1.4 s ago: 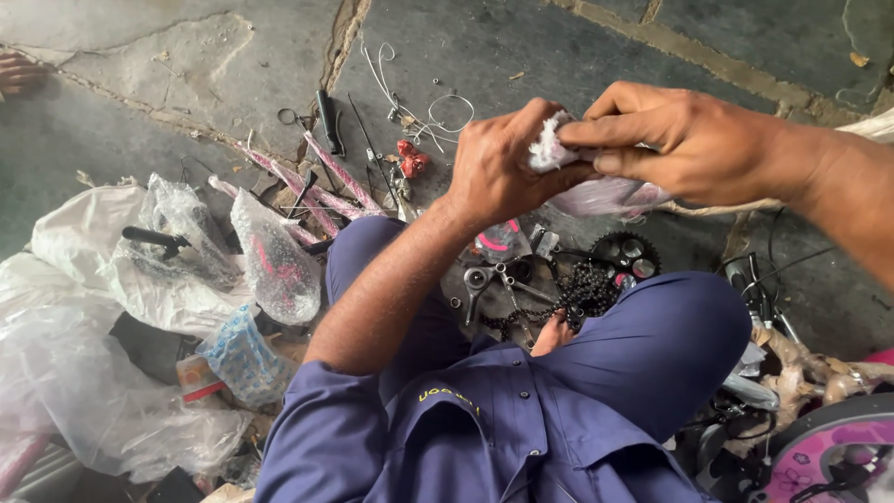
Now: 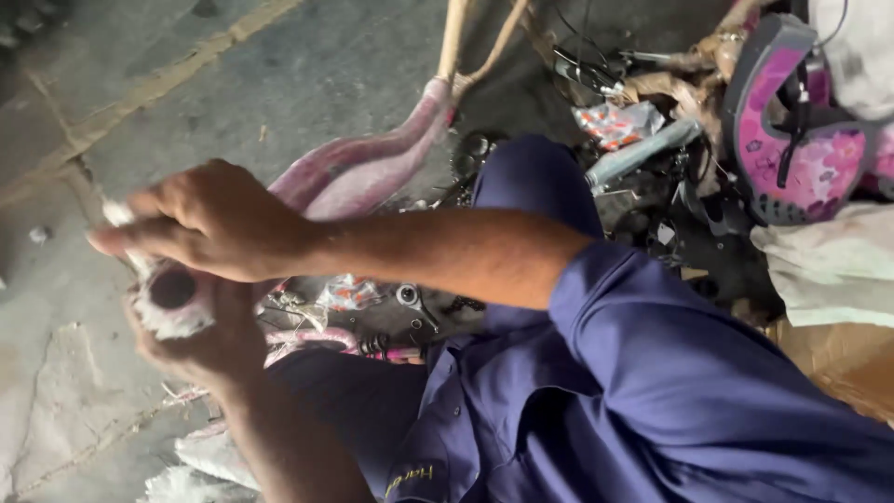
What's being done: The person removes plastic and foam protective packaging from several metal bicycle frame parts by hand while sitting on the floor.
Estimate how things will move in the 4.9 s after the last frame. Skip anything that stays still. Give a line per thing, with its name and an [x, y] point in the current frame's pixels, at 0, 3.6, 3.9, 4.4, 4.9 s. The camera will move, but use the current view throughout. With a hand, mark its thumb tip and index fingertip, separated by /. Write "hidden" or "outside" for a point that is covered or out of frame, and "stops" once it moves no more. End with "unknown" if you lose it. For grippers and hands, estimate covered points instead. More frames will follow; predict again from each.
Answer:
right hand: [99, 214]/[137, 229] [459, 222]/[462, 208] [455, 280]/[436, 265] [454, 286]/[431, 264] [441, 270]/[418, 241]

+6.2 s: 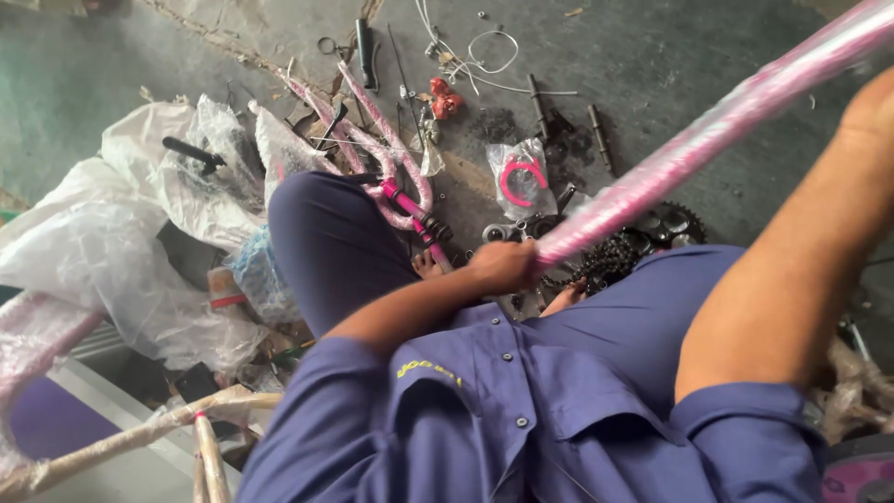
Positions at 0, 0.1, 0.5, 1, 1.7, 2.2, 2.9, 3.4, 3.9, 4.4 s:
wrapped pink bicycle frame: [761, 101] [778, 81] outside [508, 69] [548, 131] [530, 154] [550, 161] [520, 162] [514, 159] [518, 155]
left hand: [537, 284]/[527, 254] [572, 290]/[558, 254] [584, 122]/[560, 120] [446, 73]/[481, 57] [557, 153]/[542, 144] [482, 148]/[482, 119] [458, 93]/[448, 61] [445, 66]/[458, 64] [403, 61]/[416, 59] [431, 31]/[422, 35]

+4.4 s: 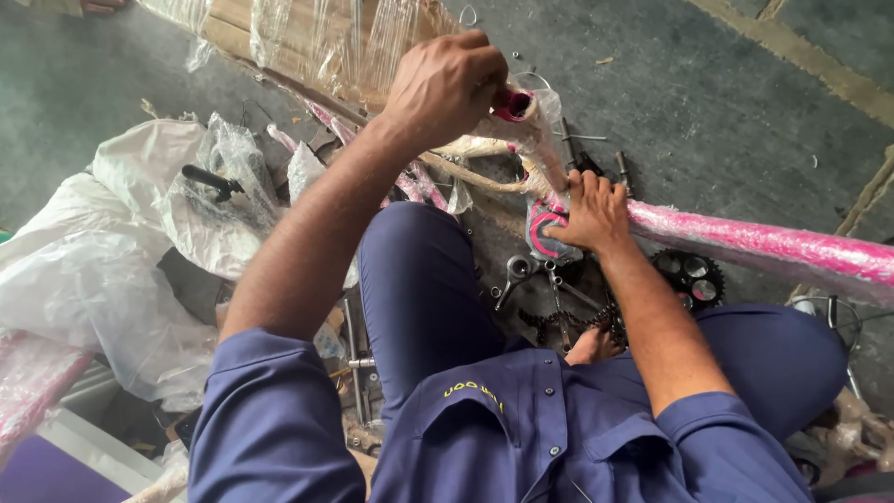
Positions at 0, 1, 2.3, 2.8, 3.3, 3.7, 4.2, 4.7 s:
wrapped pink bicycle frame: [563, 196] hidden hidden [619, 215] [639, 220] [627, 212] [623, 205] [624, 198]

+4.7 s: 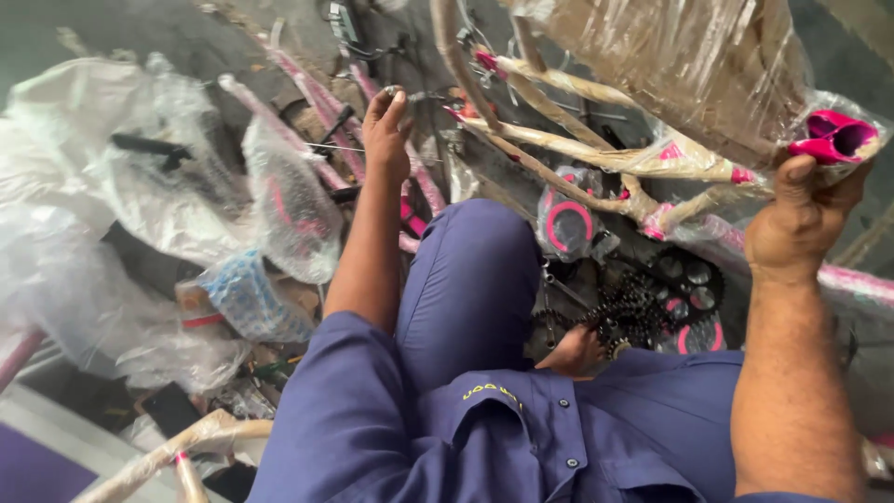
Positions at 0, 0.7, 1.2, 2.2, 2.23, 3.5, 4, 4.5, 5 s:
wrapped pink bicycle frame: [670, 219] [719, 278] [741, 284] [760, 265] [760, 265] [760, 265] [760, 265] [760, 265] [715, 228]
small metal bolt: [393, 92] [809, 127] [810, 124] [817, 133] [815, 130] [818, 139] [816, 142] [797, 122] [769, 113]
left hand: [401, 93]/[401, 86] [801, 120]/[824, 91] [792, 129]/[805, 102] [788, 122]/[784, 110] [788, 122]/[783, 111] [778, 132]/[771, 118] [828, 131]/[803, 107] [802, 110]/[777, 84] [747, 63]/[741, 53]
right hand: [798, 164]/[824, 134] [757, 184]/[751, 153] outside [839, 144]/[861, 131] [835, 141]/[854, 126] [851, 149]/[872, 144] [819, 158]/[829, 144] [808, 138]/[819, 125] [769, 112]/[761, 108]

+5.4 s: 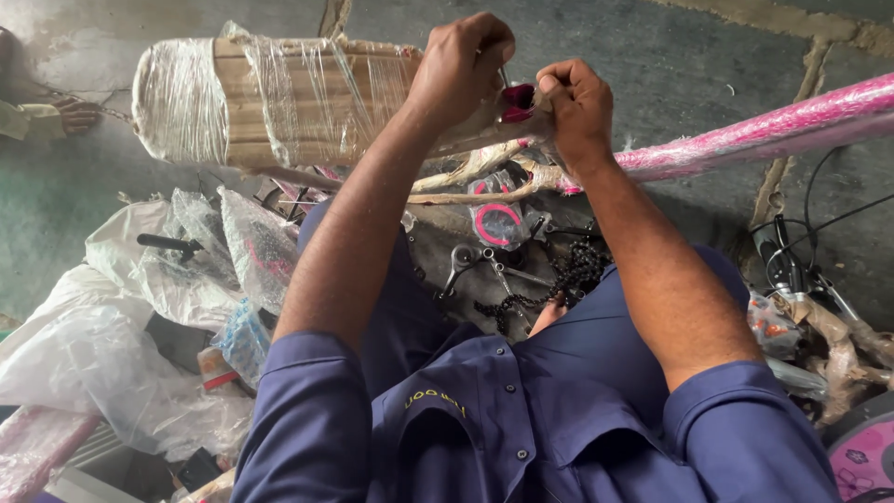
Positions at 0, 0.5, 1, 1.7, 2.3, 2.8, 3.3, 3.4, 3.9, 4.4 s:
wrapped pink bicycle frame: [566, 179] [562, 182] [565, 182] [567, 184] [568, 182] [558, 187] [527, 186] [522, 184] [539, 181] [530, 181]
left hand: [506, 45]/[502, 40] [528, 36]/[521, 36] [528, 67]/[521, 67] [530, 64]/[515, 70] [517, 84]/[524, 83] [511, 87]/[518, 78] stops
right hand: [544, 79]/[541, 79] [548, 77]/[544, 80] [549, 78]/[543, 79] [550, 75]/[545, 79] [552, 76]/[546, 77] [557, 91]/[560, 85] [515, 116]/[523, 115] [512, 116]/[522, 115] [556, 141]/[568, 135] [543, 152]/[550, 142]

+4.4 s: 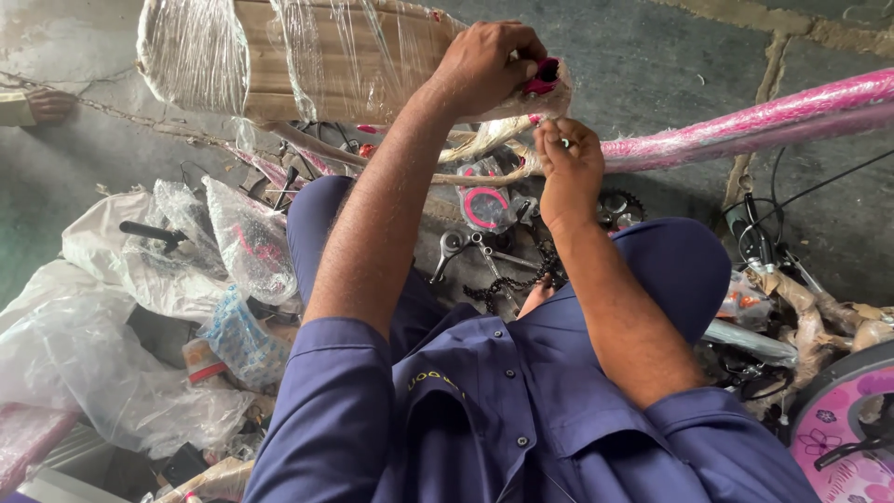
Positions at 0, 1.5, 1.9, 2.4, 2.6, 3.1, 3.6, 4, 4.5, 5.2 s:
small metal nut: [564, 142] [537, 98] [538, 99] [539, 97] hidden hidden hidden hidden hidden hidden
left hand: [531, 67]/[535, 55] [540, 64]/[542, 57] [543, 65]/[544, 58] [541, 65]/[542, 58] [545, 64]/[543, 57] [546, 63]/[544, 57] [544, 65]/[545, 58] [548, 66]/[546, 60] [544, 89]/[544, 73] [551, 74]/[544, 72]
right hand: [552, 133]/[559, 123] [524, 103]/[542, 106] [528, 102]/[541, 104] [528, 101]/[541, 103] [531, 101]/[541, 96] [529, 98]/[543, 108] [531, 102]/[541, 102] [533, 103]/[545, 108] [539, 99]/[546, 100] [537, 102]/[549, 110]

